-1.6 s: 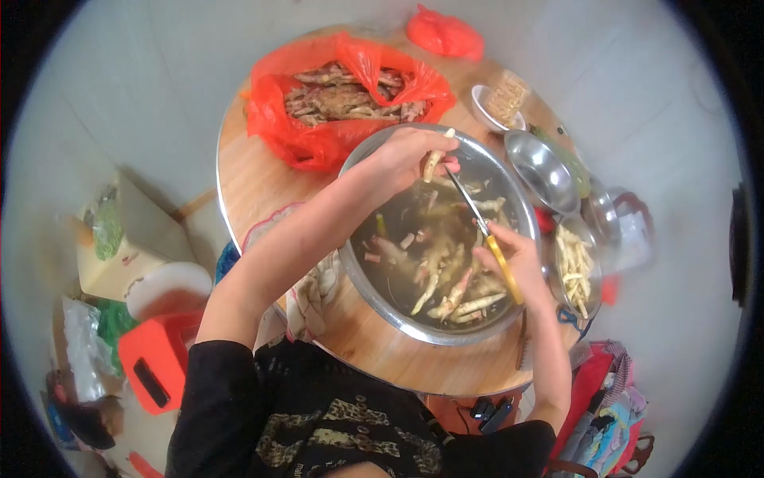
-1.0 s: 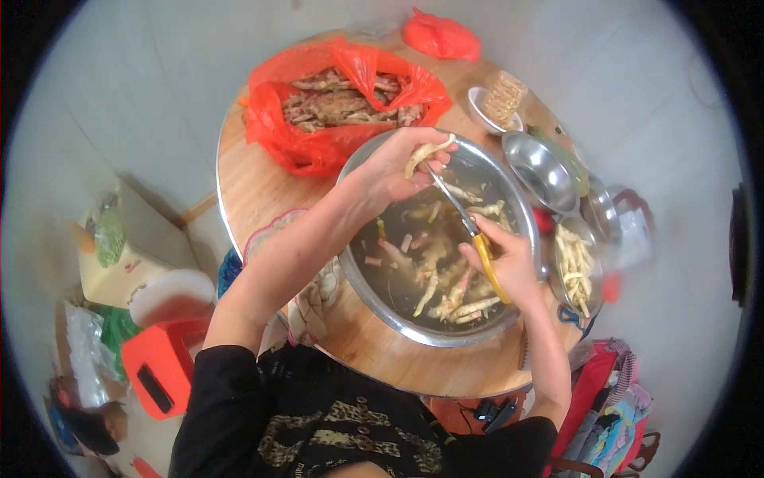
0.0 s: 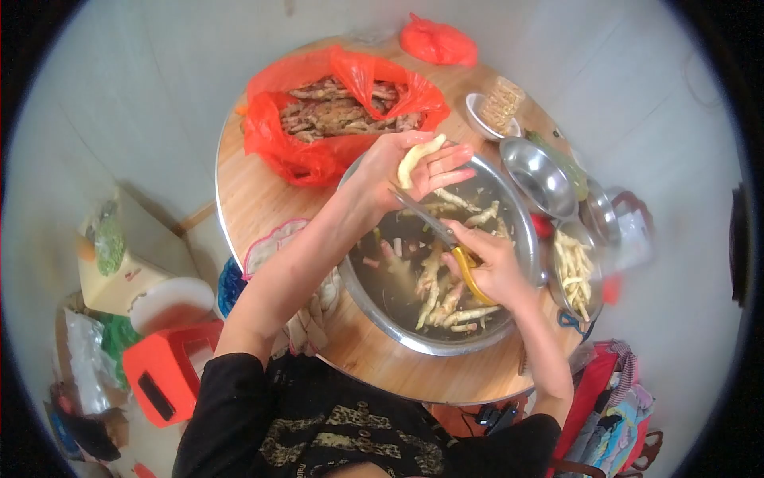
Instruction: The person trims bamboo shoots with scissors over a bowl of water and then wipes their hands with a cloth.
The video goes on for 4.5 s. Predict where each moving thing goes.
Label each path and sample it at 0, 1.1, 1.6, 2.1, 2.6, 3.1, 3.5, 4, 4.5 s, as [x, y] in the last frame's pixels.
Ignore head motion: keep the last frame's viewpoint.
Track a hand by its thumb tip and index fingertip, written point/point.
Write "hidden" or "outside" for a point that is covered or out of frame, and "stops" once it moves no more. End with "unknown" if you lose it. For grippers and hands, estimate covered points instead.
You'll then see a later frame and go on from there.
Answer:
yellow-handled scissors: [450, 239] [441, 235] [472, 217] [468, 223] [477, 228] [478, 234] [492, 240] [515, 204] [473, 172]
short curved pale shoot: [417, 154] [410, 149] [424, 157] [424, 159] [430, 173] [430, 178] [425, 186] [444, 188] [456, 177]
left hand: [432, 134]/[446, 139] [418, 130]/[440, 131] [433, 127]/[450, 127] [434, 135]/[450, 137] [445, 148]/[453, 143] [452, 163]/[453, 156] [444, 185]/[443, 175] [457, 173]/[454, 176] [437, 151]/[441, 163]
right hand: [446, 261]/[447, 222] [445, 253]/[441, 219] [462, 238]/[473, 204] [466, 243]/[468, 208] [482, 249]/[483, 211] [494, 263]/[484, 220] [510, 272]/[497, 231] [498, 227]/[512, 206] [465, 191]/[472, 170]

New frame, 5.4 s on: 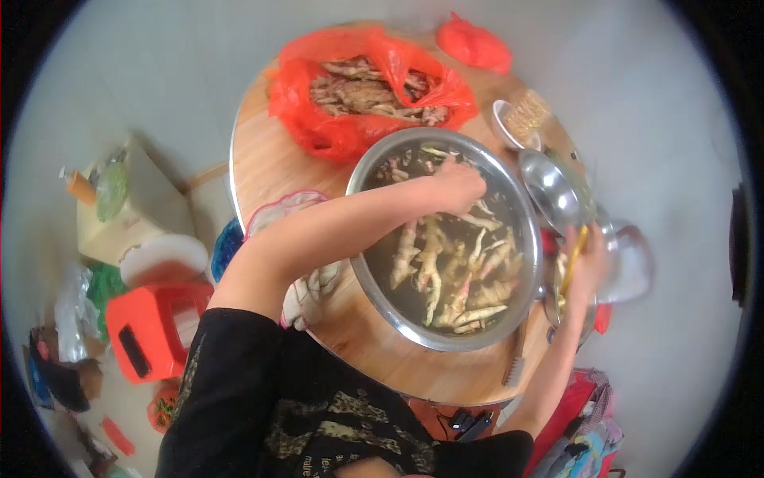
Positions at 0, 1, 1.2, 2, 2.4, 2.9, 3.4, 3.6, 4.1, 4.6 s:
yellow-handled scissors: [581, 233] [512, 243] [508, 245] [537, 227] [551, 185] [540, 172] [546, 174] [548, 177] [554, 177] [562, 182]
long knobbly pale shoot: hidden [463, 175] [463, 176] [461, 189] [471, 192] [476, 197] [478, 190] [473, 189] [477, 199] [491, 200]
left hand: [464, 199]/[466, 195] [482, 183]/[495, 174] [480, 188]/[495, 179] [483, 169]/[495, 166] [499, 182]/[515, 176] [491, 203]/[514, 190] [498, 190]/[501, 186] [494, 177]/[497, 185] [494, 177]/[501, 194] [482, 209]/[486, 201]
right hand: [570, 228]/[586, 222] [494, 262]/[511, 239] [491, 262]/[507, 239] [517, 245]/[523, 222] [518, 196]/[532, 181] [509, 184]/[523, 167] [517, 183]/[527, 168] [524, 184]/[531, 172] [524, 187]/[536, 161] [535, 189]/[546, 175]

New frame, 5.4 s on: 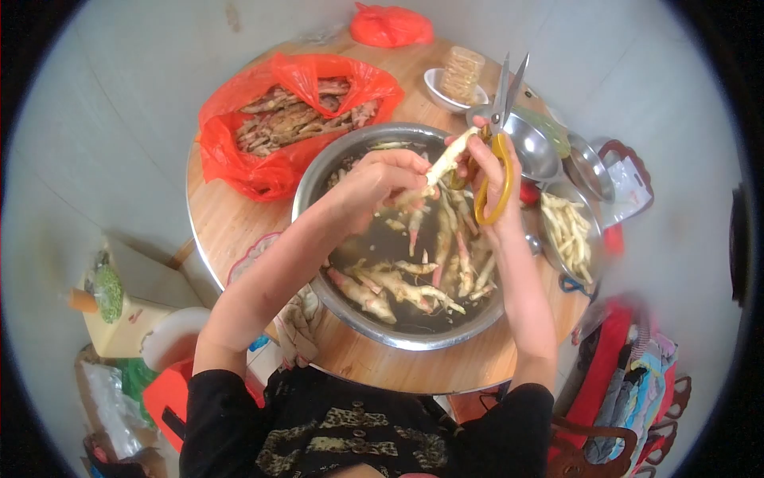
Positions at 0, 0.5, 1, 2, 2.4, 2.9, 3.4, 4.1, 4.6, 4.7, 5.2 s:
yellow-handled scissors: [495, 127] [479, 139] [480, 138] [473, 137] [474, 135] [443, 159] [450, 114] [449, 131] [467, 123] [469, 123] [458, 127]
long knobbly pale shoot: [434, 174] [432, 194] [432, 197] [425, 170] [410, 150] [379, 134] [407, 135] [392, 132] [410, 141] [416, 141] [419, 141]
left hand: [422, 180]/[431, 175] [431, 178]/[431, 181] [423, 179]/[427, 188] [423, 190]/[433, 155] [417, 160]/[418, 152] [374, 120]/[396, 127] [408, 154]/[428, 135] [384, 132]/[388, 124] [396, 142]/[410, 133] [400, 146]/[413, 135] [409, 150]/[422, 139]
right hand: [471, 138]/[476, 121] [446, 158]/[466, 133] [445, 160]/[462, 137] [441, 160]/[455, 138] [451, 158]/[463, 137] [431, 179]/[443, 152] [418, 140]/[438, 110] [417, 155]/[433, 122] [434, 139]/[451, 121] [435, 137]/[452, 122] [434, 146]/[454, 125]

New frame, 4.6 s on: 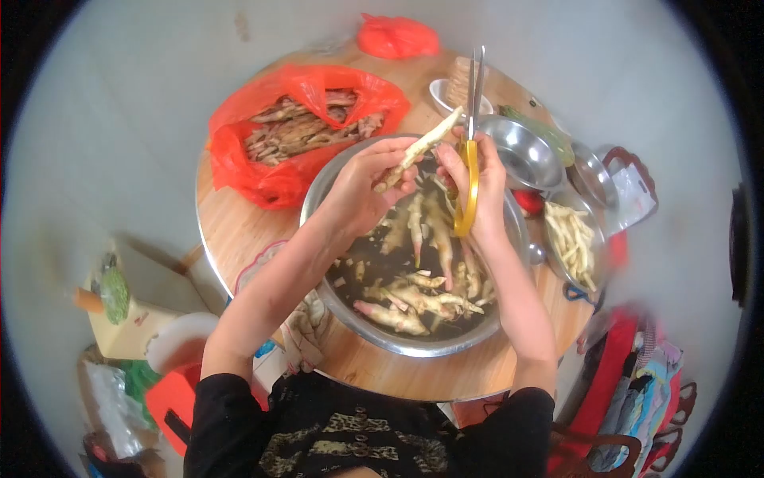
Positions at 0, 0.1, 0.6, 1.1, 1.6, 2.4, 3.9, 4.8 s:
yellow-handled scissors: [470, 134] [472, 134] [462, 138] [467, 137] [429, 159] [437, 204] [423, 237] [449, 192]
long knobbly pale shoot: [415, 152] [421, 152] [424, 152] [421, 157] [380, 127] [376, 131] [381, 128] [386, 135]
left hand: [402, 153]/[415, 144] [405, 157]/[418, 146] [414, 161]/[427, 150] [410, 160]/[420, 149] [365, 129]/[383, 129] [362, 119]/[382, 121] [365, 127]/[379, 129] [378, 140]/[386, 139]
right hand: [438, 150]/[455, 132] [439, 148]/[455, 133] [438, 157]/[457, 136] [433, 158]/[452, 137] [412, 182]/[423, 147] [430, 232]/[433, 187] [422, 259]/[420, 212] [446, 208]/[450, 166]

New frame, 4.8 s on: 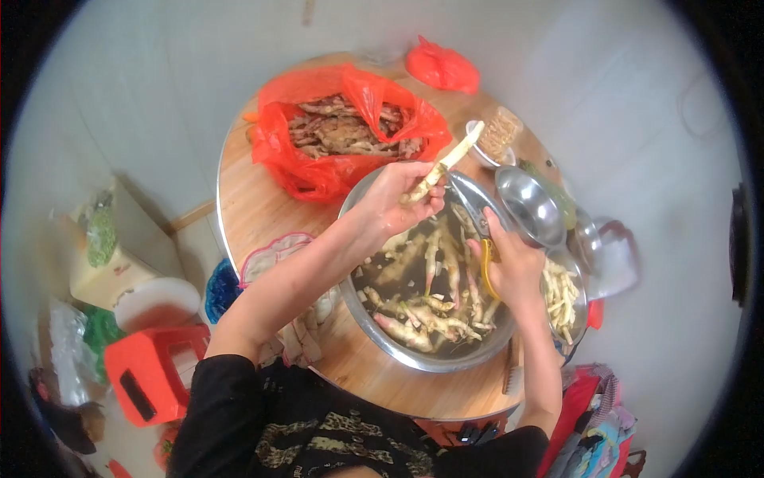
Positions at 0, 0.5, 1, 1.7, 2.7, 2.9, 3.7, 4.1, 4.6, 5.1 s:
yellow-handled scissors: [483, 231] [470, 246] [465, 243] [468, 232] [453, 244] [459, 237] [448, 255] [463, 252] [456, 255] [458, 259]
long knobbly pale shoot: [443, 166] [444, 172] [449, 171] [438, 158] [439, 161] [444, 169] [447, 172] [442, 177] [442, 180] [446, 184]
left hand: [434, 168]/[442, 169] [435, 172]/[450, 173] [437, 170]/[446, 165] [427, 148]/[443, 146] [425, 146]/[443, 148] [421, 141]/[448, 153] [414, 141]/[449, 159] [419, 144]/[452, 171] [421, 138]/[456, 167] [431, 149]/[451, 163]
right hand: [475, 244]/[491, 209] [467, 259]/[474, 225] [458, 259]/[471, 227] [458, 246]/[473, 219] [449, 261]/[457, 228] [461, 252]/[471, 223] [456, 273]/[456, 243] [467, 278]/[466, 242] [460, 272]/[466, 241] [461, 279]/[466, 249]

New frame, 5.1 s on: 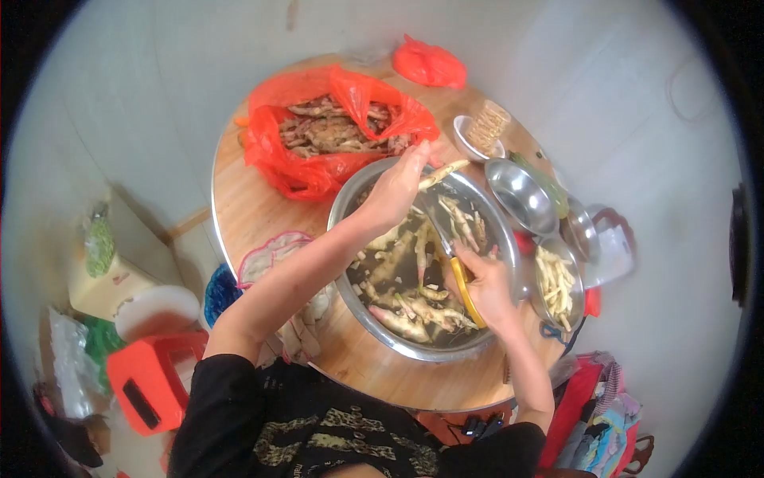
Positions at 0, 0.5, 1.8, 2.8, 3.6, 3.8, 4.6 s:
yellow-handled scissors: [450, 250] [457, 243] [463, 258] [431, 203] [452, 240] [433, 239] [434, 244]
long knobbly pale shoot: [434, 177] [425, 183] [442, 184] [452, 191] [420, 176] [416, 171] [427, 165]
left hand: [418, 143]/[439, 157] [420, 176]/[430, 173] [437, 178]/[452, 183] [438, 181]/[458, 192] [424, 158]/[435, 169] [419, 159]/[428, 167] [424, 161]/[447, 166]
right hand: [453, 269]/[457, 239] [456, 260]/[462, 231] [462, 279]/[467, 245] [427, 226]/[434, 193] [446, 247]/[454, 235] [443, 255]/[443, 232] [445, 264]/[443, 228]

